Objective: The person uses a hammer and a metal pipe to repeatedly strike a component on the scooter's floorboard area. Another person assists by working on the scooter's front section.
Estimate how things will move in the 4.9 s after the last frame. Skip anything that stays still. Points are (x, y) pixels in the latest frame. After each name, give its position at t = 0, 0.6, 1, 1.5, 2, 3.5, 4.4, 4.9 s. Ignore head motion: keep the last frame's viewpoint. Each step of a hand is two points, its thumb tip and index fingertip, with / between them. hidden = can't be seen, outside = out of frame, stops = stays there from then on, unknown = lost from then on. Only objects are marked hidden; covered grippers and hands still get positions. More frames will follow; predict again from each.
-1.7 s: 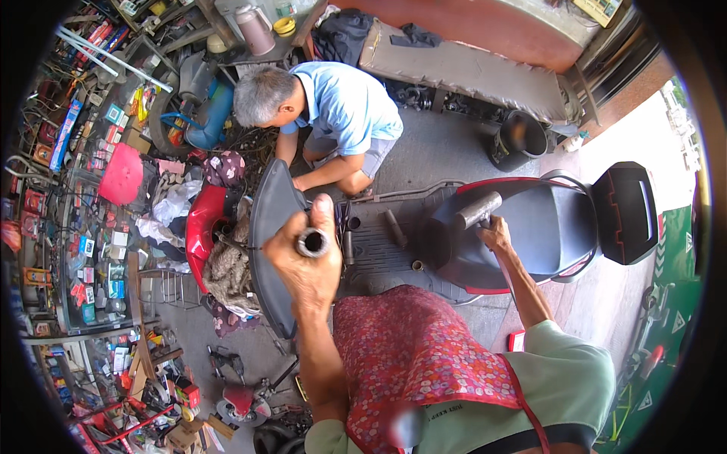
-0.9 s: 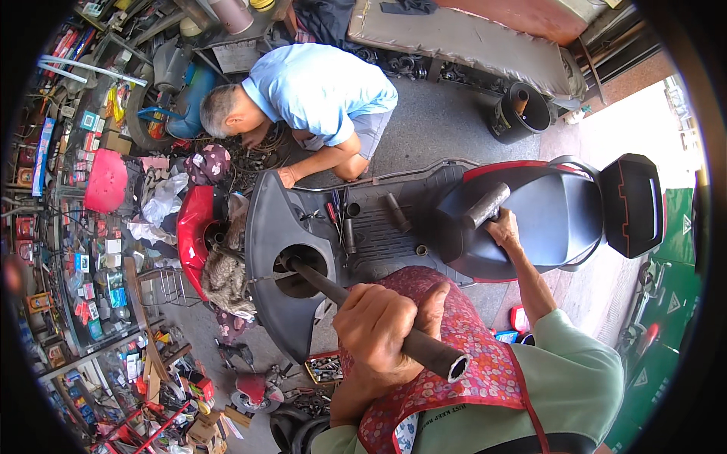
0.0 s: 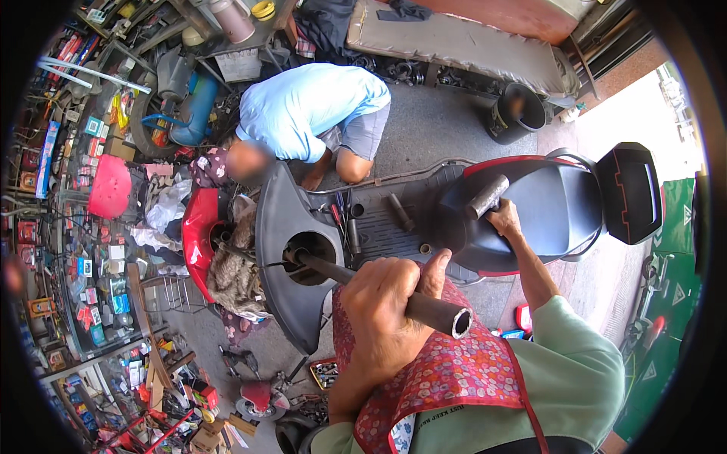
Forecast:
left hand: (440, 261)/(411, 295) (438, 259)/(408, 292) (437, 257)/(405, 291) (434, 258)/(401, 292) (432, 260)/(402, 288) (436, 258)/(406, 287) (436, 255)/(405, 283) (428, 256)/(401, 279)

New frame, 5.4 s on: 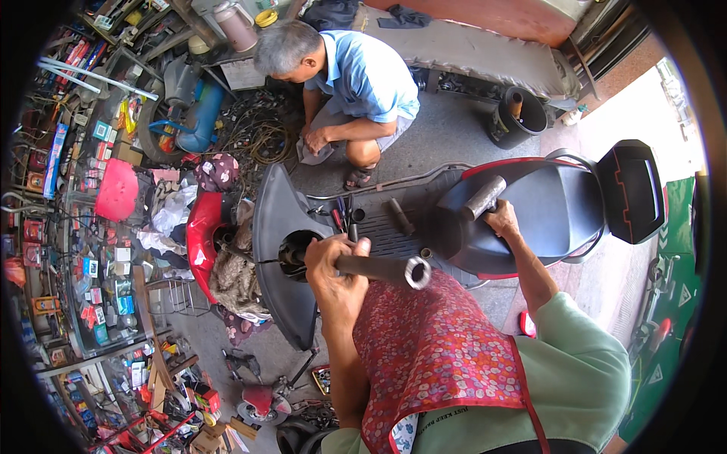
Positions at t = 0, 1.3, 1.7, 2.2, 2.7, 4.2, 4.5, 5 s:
long metal pipe: (350, 264) (326, 335) (304, 354) (298, 355) (308, 349) (303, 342) stops
left hand: (365, 243)/(347, 261) (186, 430)/(249, 425) (246, 381)/(279, 371) (249, 355)/(260, 332) (260, 347)/(272, 325) (264, 333)/(268, 321) stops

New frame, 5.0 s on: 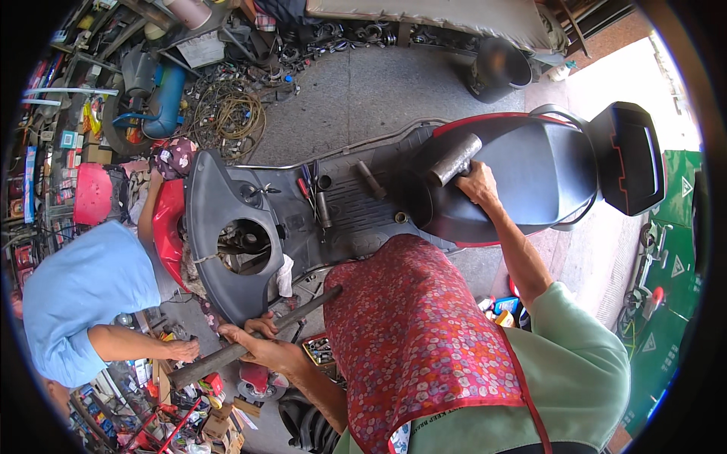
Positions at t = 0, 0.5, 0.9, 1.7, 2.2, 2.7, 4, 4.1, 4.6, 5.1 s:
long metal pipe: (261, 334) (260, 334) (260, 335) (260, 335) (261, 335) (261, 335) (262, 333) (262, 337) (274, 359) (363, 351)
steel hammer: (462, 168) (463, 167) (464, 167) (464, 168) (463, 167) (463, 167) (462, 167) (462, 167) (467, 163) (464, 152)
left hand: (220, 328)/(232, 312) (222, 327)/(231, 313) (222, 328)/(233, 315) (221, 328)/(237, 319) (222, 328)/(232, 314) (223, 326)/(233, 317) (221, 326)/(236, 319) (222, 326)/(237, 320) (262, 331)/(257, 310) (356, 339)/(361, 337)
right hand: (459, 173)/(465, 171) (460, 173)/(466, 172) (459, 174)/(464, 171) (459, 175)/(464, 172) (461, 173)/(464, 171) (461, 173)/(465, 171) (460, 174)/(465, 171) (461, 175)/(465, 170) (461, 167)/(465, 167) (464, 158)/(469, 161)

